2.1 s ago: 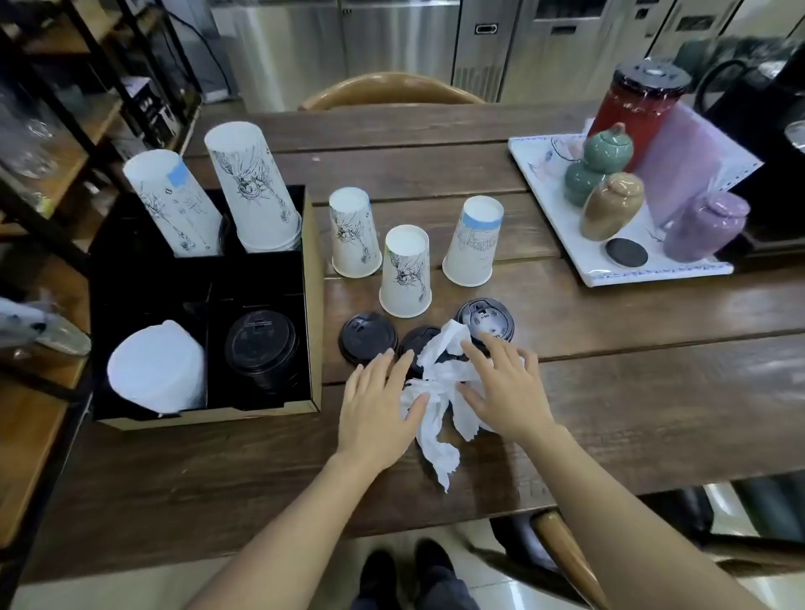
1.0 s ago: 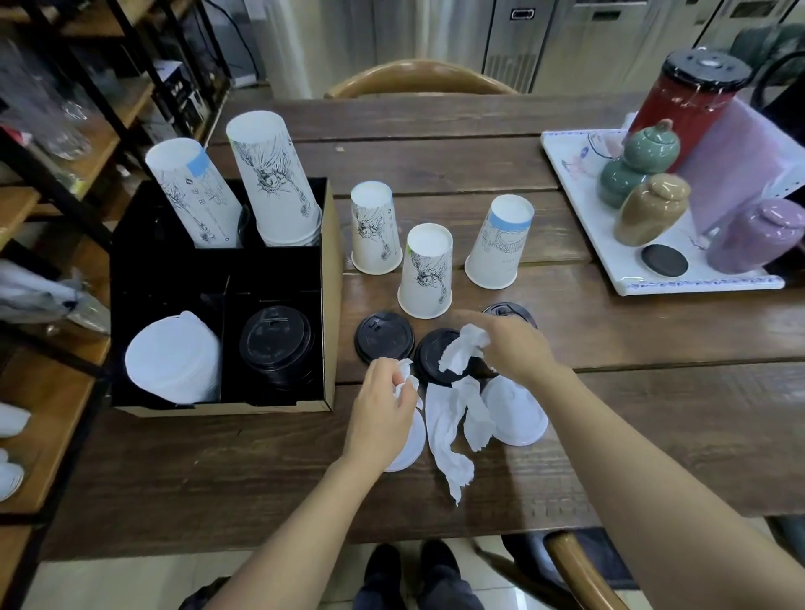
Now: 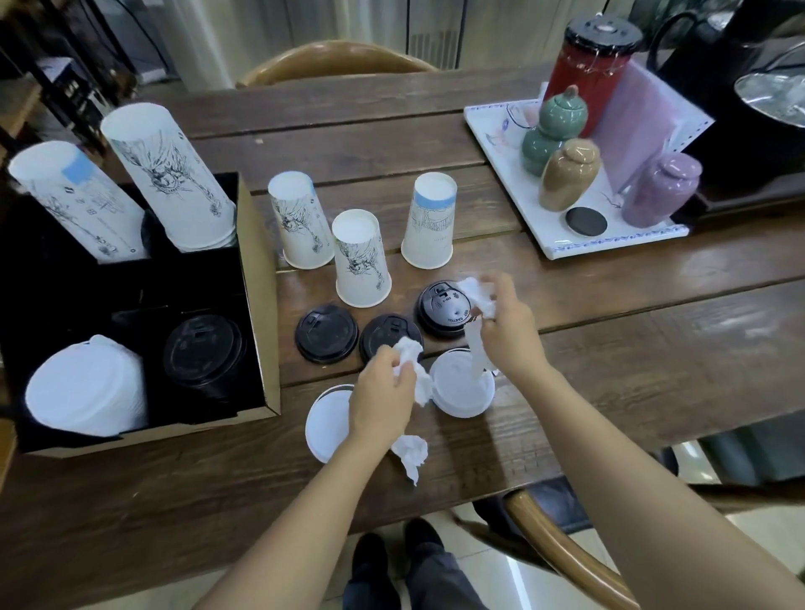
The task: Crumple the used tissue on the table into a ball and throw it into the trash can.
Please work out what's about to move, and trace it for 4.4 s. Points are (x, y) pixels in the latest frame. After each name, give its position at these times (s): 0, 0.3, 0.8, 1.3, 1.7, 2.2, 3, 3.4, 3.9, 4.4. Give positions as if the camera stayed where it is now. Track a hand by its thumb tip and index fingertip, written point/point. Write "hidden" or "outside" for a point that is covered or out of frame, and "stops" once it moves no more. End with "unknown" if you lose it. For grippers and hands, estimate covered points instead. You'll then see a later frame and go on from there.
white crumpled tissue: (477, 308) (428, 345) (401, 381) (426, 379) (421, 385) (370, 463) outside outside outside outside
white crumpled tissue: (411, 365) (343, 358) (327, 386) (394, 442) (406, 429) (322, 446) outside outside outside outside
left hand: (404, 359)/(403, 373) (339, 368)/(338, 370) (327, 394)/(331, 390) (425, 407)/(386, 375) (398, 394)/(401, 411) (342, 430)/(337, 427) outside outside outside outside
right hand: (492, 317)/(476, 285) (404, 354)/(438, 358) (404, 383)/(405, 384) (401, 347)/(417, 351) (424, 344)/(439, 350) (334, 431)/(309, 433) outside outside outside outside

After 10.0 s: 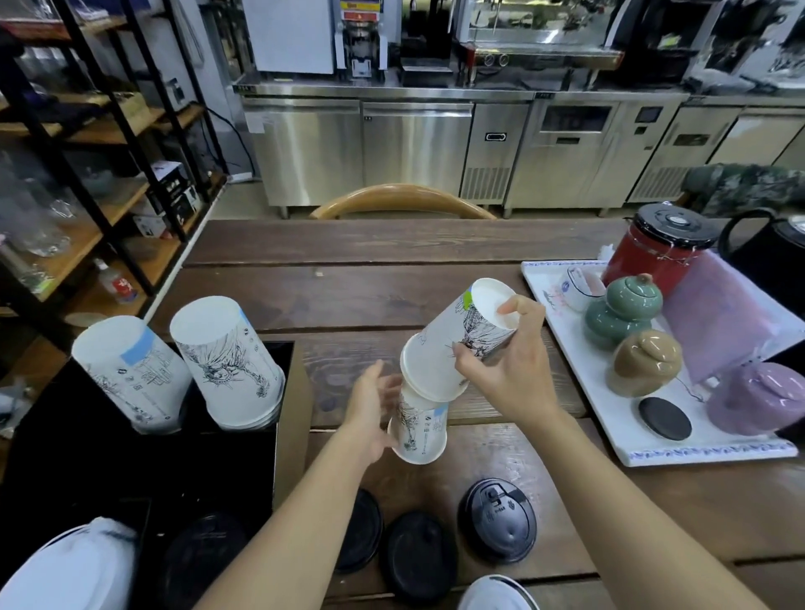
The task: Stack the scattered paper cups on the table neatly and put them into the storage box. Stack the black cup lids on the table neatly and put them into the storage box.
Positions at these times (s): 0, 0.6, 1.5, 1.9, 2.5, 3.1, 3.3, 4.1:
white paper cup with green mark: (460, 337) (427, 415) (431, 361) (316, 268) (210, 349) (218, 345) stops
black cup lid: (360, 529) (360, 529) (360, 529) (360, 529) (360, 529) (360, 529) (360, 529) (354, 493)
left hand: (386, 364)/(411, 381) (392, 376)/(399, 392) (384, 348)/(411, 362) (219, 290)/(253, 308) (139, 323)/(169, 307) (212, 395)/(160, 326) (281, 474)/(254, 416) (351, 525)/(322, 480)
right hand: (451, 350)/(494, 309) (425, 429)/(457, 359) (396, 401)/(430, 354) (266, 322)/(346, 233) (191, 389)/(232, 277) (240, 398)/(266, 299) (323, 460)/(357, 385) (359, 494)/(361, 456)

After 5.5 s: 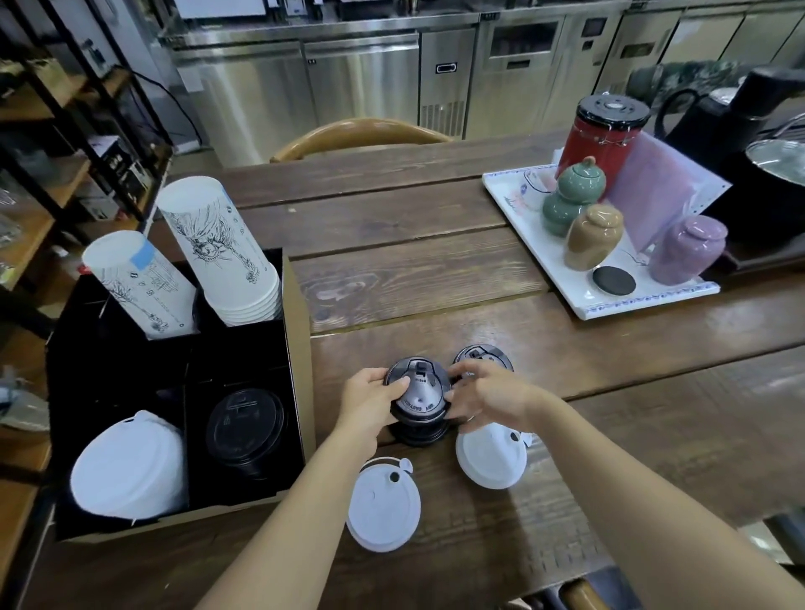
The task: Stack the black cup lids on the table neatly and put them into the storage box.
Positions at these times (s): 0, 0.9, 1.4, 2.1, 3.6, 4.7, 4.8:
black cup lid: (418, 387) (417, 407) (422, 394) (453, 370) (464, 326) (216, 403) (217, 411)
left hand: (406, 380)/(399, 374) (407, 396)/(394, 399) (414, 383)/(403, 383) (451, 360)/(441, 352) (461, 325)/(444, 329) (197, 394)/(209, 415) (199, 400)/(207, 417)
right hand: (448, 397)/(437, 380) (433, 394)/(439, 410) (430, 378)/(434, 376) (457, 350)/(456, 339) (461, 302)/(464, 319) (232, 371)/(257, 372) (233, 382)/(258, 378)

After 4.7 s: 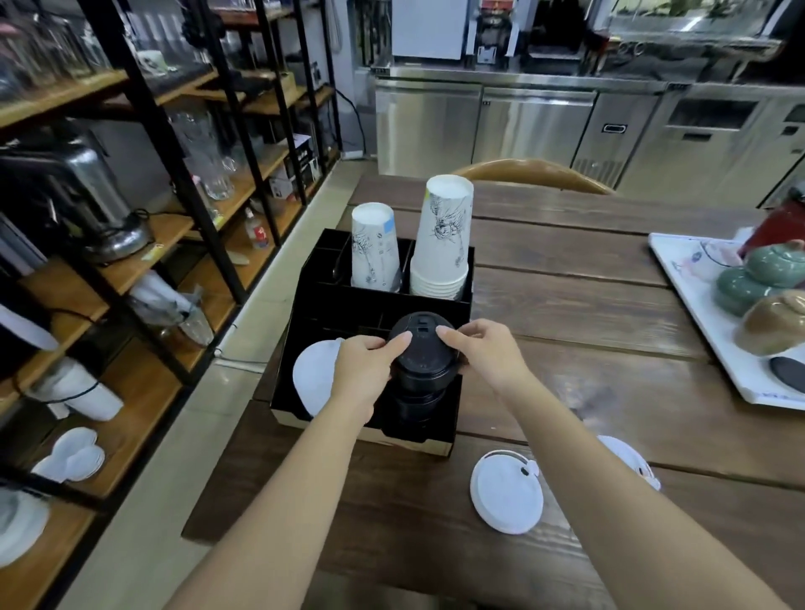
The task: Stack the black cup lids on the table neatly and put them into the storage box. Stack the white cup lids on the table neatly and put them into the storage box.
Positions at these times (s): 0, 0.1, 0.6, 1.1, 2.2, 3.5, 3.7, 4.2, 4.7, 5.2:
black cup lid: (424, 345) (417, 352) (411, 360) (415, 362) stops
white cup lid: (507, 492) (507, 492) (507, 492) (507, 492) (511, 482) (622, 471) (621, 469) (611, 459) (589, 420) (578, 398)
left hand: (411, 333)/(411, 353) (407, 339)/(400, 355) (398, 361)/(383, 351) (396, 359)/(387, 343) (502, 501)/(494, 448) (602, 435)/(599, 434) (603, 433)/(601, 435) (619, 447)/(591, 441) (561, 391)/(582, 403) (558, 378)/(555, 392)
right hand: (436, 326)/(447, 334) (430, 335)/(443, 341) (430, 343)/(445, 365) (434, 348)/(445, 345) (512, 491)/(525, 453) (641, 475)/(654, 499) (636, 477)/(633, 496) (625, 453)/(618, 443) (598, 404)/(588, 395) (588, 390)/(586, 382)

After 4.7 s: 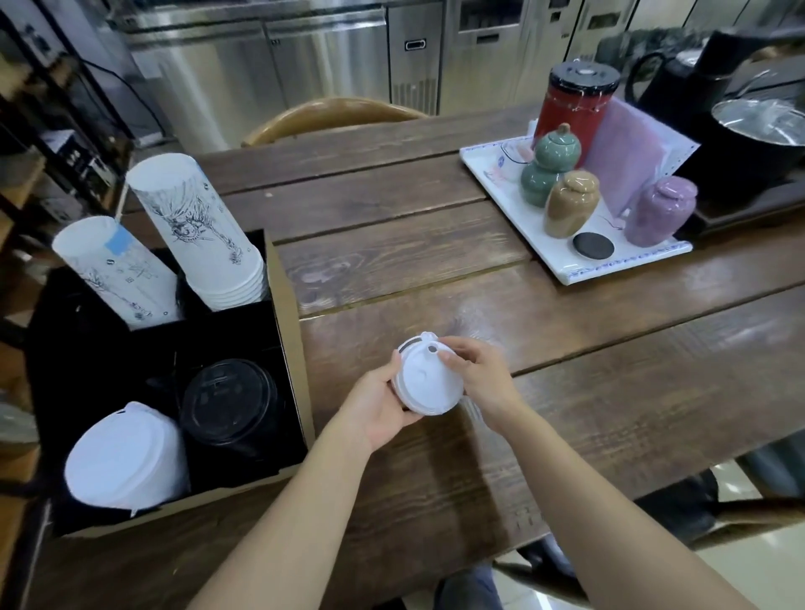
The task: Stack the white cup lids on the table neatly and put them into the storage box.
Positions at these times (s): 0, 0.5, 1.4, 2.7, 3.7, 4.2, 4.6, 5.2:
white paper cup with green mark: (192, 223) (192, 223) (192, 223) (192, 223) (192, 223) (192, 219) (182, 218) (174, 224)
white cup lid: (429, 375) (409, 361) (376, 346) (38, 476) outside stops
left hand: (402, 352)/(426, 355) (392, 343)/(401, 353) (359, 332)/(355, 331) (45, 458)/(54, 448) (39, 352)/(38, 333) (199, 242)/(142, 192) (210, 250)/(147, 193) (89, 241)/(100, 239)
right hand: (439, 351)/(429, 344) (423, 343)/(419, 336) (395, 325)/(396, 310) (129, 423)/(127, 401) (171, 299)/(182, 306) (193, 281)/(211, 203) (159, 285)/(150, 201) (202, 276)/(193, 235)

